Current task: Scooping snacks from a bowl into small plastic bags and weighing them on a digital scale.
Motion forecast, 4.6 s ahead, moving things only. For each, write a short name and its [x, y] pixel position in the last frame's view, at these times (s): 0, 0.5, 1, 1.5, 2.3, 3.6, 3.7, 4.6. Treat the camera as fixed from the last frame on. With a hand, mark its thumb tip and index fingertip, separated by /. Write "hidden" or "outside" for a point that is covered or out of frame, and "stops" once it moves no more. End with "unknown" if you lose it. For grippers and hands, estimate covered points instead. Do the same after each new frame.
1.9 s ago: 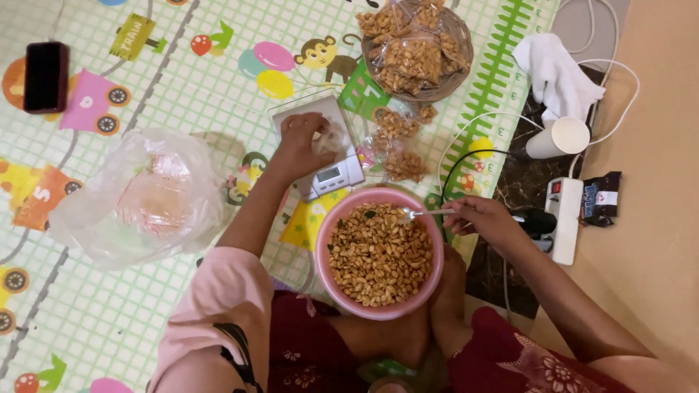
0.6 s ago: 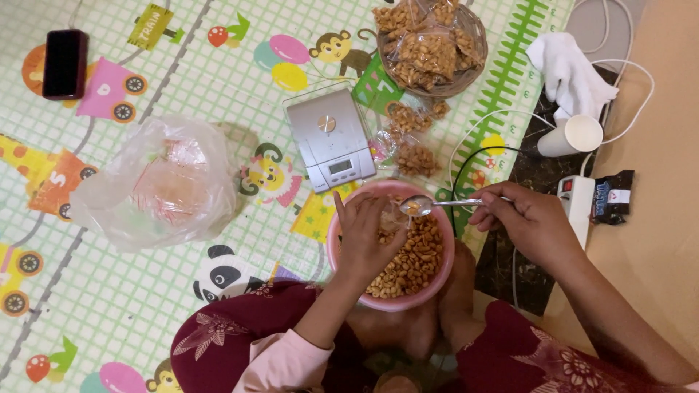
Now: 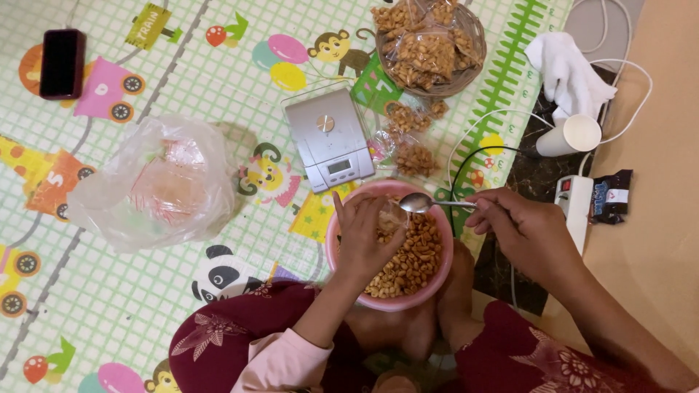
metal spoon: [437, 203] [446, 208] [450, 227] [449, 229] [436, 219] [437, 207] stops
small clear snack bag: [389, 218] [334, 136] [338, 131] [323, 126] [323, 126] [328, 135] [322, 144] [390, 220]
left hand: [402, 227]/[388, 197] [327, 147]/[324, 117] [324, 142]/[340, 119] [316, 172]/[309, 177] [325, 169]/[320, 155] [336, 149]/[318, 104] [335, 159]/[314, 116] [404, 224]/[395, 196]
right hand: [484, 208]/[471, 201] [485, 213]/[472, 204] [474, 219]/[467, 223] [471, 226]/[464, 223] [465, 207]/[456, 210] [469, 196]/[458, 200] [471, 194]/[460, 197] [474, 203]/[460, 200]

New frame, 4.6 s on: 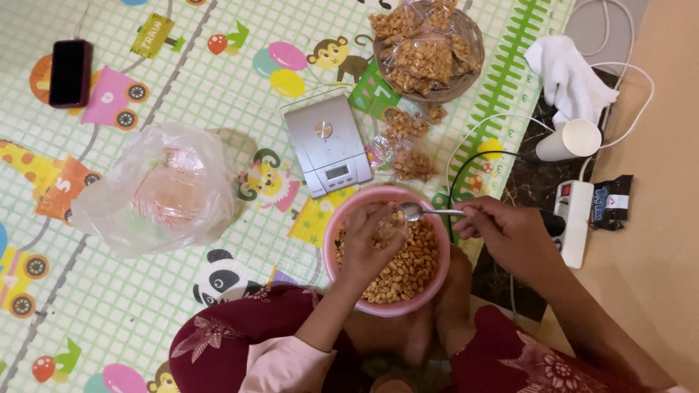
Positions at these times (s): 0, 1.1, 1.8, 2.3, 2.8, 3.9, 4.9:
metal spoon: [433, 212] [441, 202] [436, 233] [431, 226] [427, 229] [409, 229] [409, 229]
small clear snack bag: [388, 227] [328, 116] [326, 129] [326, 129] [326, 129] [409, 278] [424, 280]
left hand: [402, 231]/[393, 203] [326, 138]/[344, 118] [310, 194]/[298, 174] [316, 192]/[304, 175] [316, 158]/[319, 146] [406, 279]/[415, 268] [422, 272]/[430, 269]
right hand: [471, 211]/[457, 208] [483, 207]/[467, 200] [461, 233]/[455, 232] [456, 230]/[444, 223] [453, 235]/[443, 224] [415, 269]/[408, 257] [435, 264]/[433, 261]

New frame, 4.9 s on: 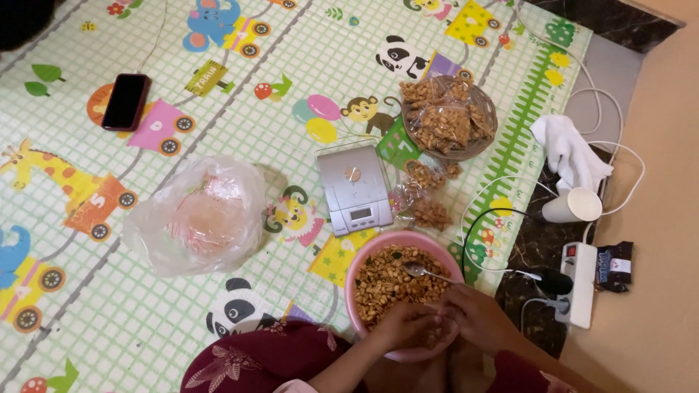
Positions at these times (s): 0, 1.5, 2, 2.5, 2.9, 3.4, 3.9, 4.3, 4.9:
small clear snack bag: [438, 329] [443, 339] [435, 315] [416, 284] [415, 277] [415, 281] [416, 285] [418, 287] [422, 284]
left hand: [433, 323]/[440, 321] [440, 329]/[447, 329] [433, 316]/[442, 302] [414, 299]/[412, 288] [411, 300]/[410, 294] [417, 298]/[419, 296] [419, 300]/[422, 291] stops
right hand: [448, 314]/[446, 311] [455, 323]/[443, 307] [450, 307]/[445, 301] [425, 306]/[420, 288] [424, 297]/[419, 286] [433, 295]/[428, 295] [433, 298]/[426, 284] [435, 296]/[429, 282] [427, 305]/[422, 290]

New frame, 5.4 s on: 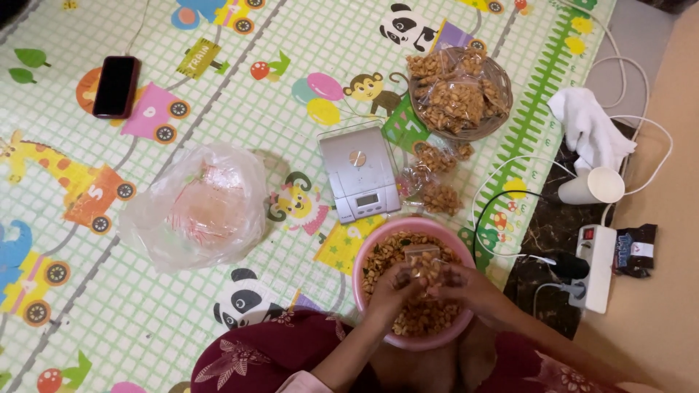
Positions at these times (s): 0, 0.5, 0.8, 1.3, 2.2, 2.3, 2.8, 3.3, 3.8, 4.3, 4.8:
small clear snack bag: [424, 267] [413, 171] stops
small clear snack bag: [410, 183] [410, 183] [399, 183] [416, 164] [420, 241] [418, 240] [414, 241] [409, 248] [400, 226] [394, 233] [361, 214]
left hand: [422, 283]/[420, 271] [412, 279]/[416, 265] [418, 292]/[421, 278] [415, 280]/[417, 274] [431, 257]/[433, 259] [429, 256]/[435, 256] [429, 259]/[437, 254] [422, 264]/[420, 251] [431, 266]/[413, 221] [430, 247]/[408, 217] [384, 222]/[369, 199]
right hand: [434, 293]/[429, 276] [453, 173]/[451, 161] [405, 205]/[402, 190] [439, 170]/[441, 164] [447, 268]/[440, 264] [445, 269]/[445, 266] [440, 271]/[441, 270] [431, 263]/[446, 266] [444, 247]/[425, 248] [426, 239]/[410, 228] [466, 257]/[469, 248]

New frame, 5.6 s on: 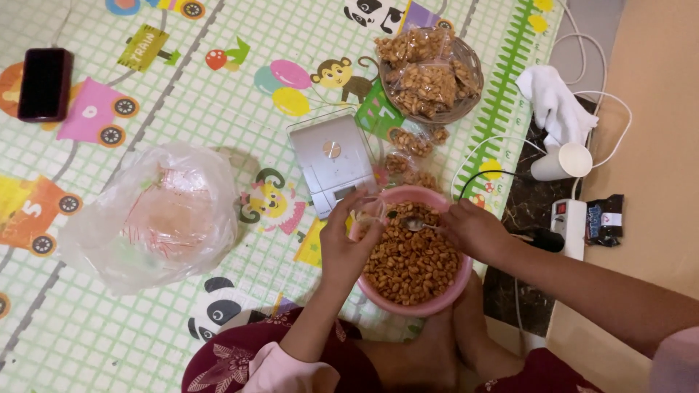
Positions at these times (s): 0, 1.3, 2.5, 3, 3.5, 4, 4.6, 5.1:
metal spoon: [426, 226] [440, 220] [447, 225] [431, 215] [454, 211] [464, 231] [461, 252] [462, 255]
small clear snack bag: [367, 216] [376, 222] [385, 226] [393, 228] [336, 184] [319, 160] stops
left hand: [380, 222]/[364, 192] [388, 229]/[378, 196] [399, 236]/[388, 205] [405, 243]/[395, 211] [340, 196]/[330, 169] [325, 192]/[282, 171] [320, 204]/[275, 181] [322, 202]/[275, 182]
right hand: [447, 229]/[448, 222] [458, 218]/[452, 219] [459, 226]/[458, 223] [449, 213]/[452, 214] [470, 206]/[483, 210] [485, 231]/[497, 232] [476, 246]/[491, 252] [475, 249]/[491, 254]

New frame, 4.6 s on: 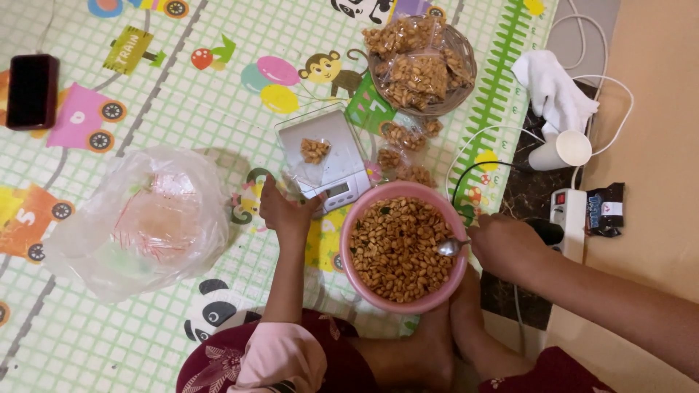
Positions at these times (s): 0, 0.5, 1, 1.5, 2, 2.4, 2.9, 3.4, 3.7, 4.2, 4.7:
metal spoon: [457, 245] [457, 248] [458, 251] stops
right hand: [471, 238]/[487, 244] [470, 241]/[486, 246] [469, 241]/[487, 249] [468, 247]/[484, 253] [468, 249]/[485, 254] [467, 252]/[483, 255] [468, 255]/[483, 254] [468, 253]/[484, 254] [468, 255]/[483, 255] [464, 254]/[484, 257] [468, 248]/[483, 254]

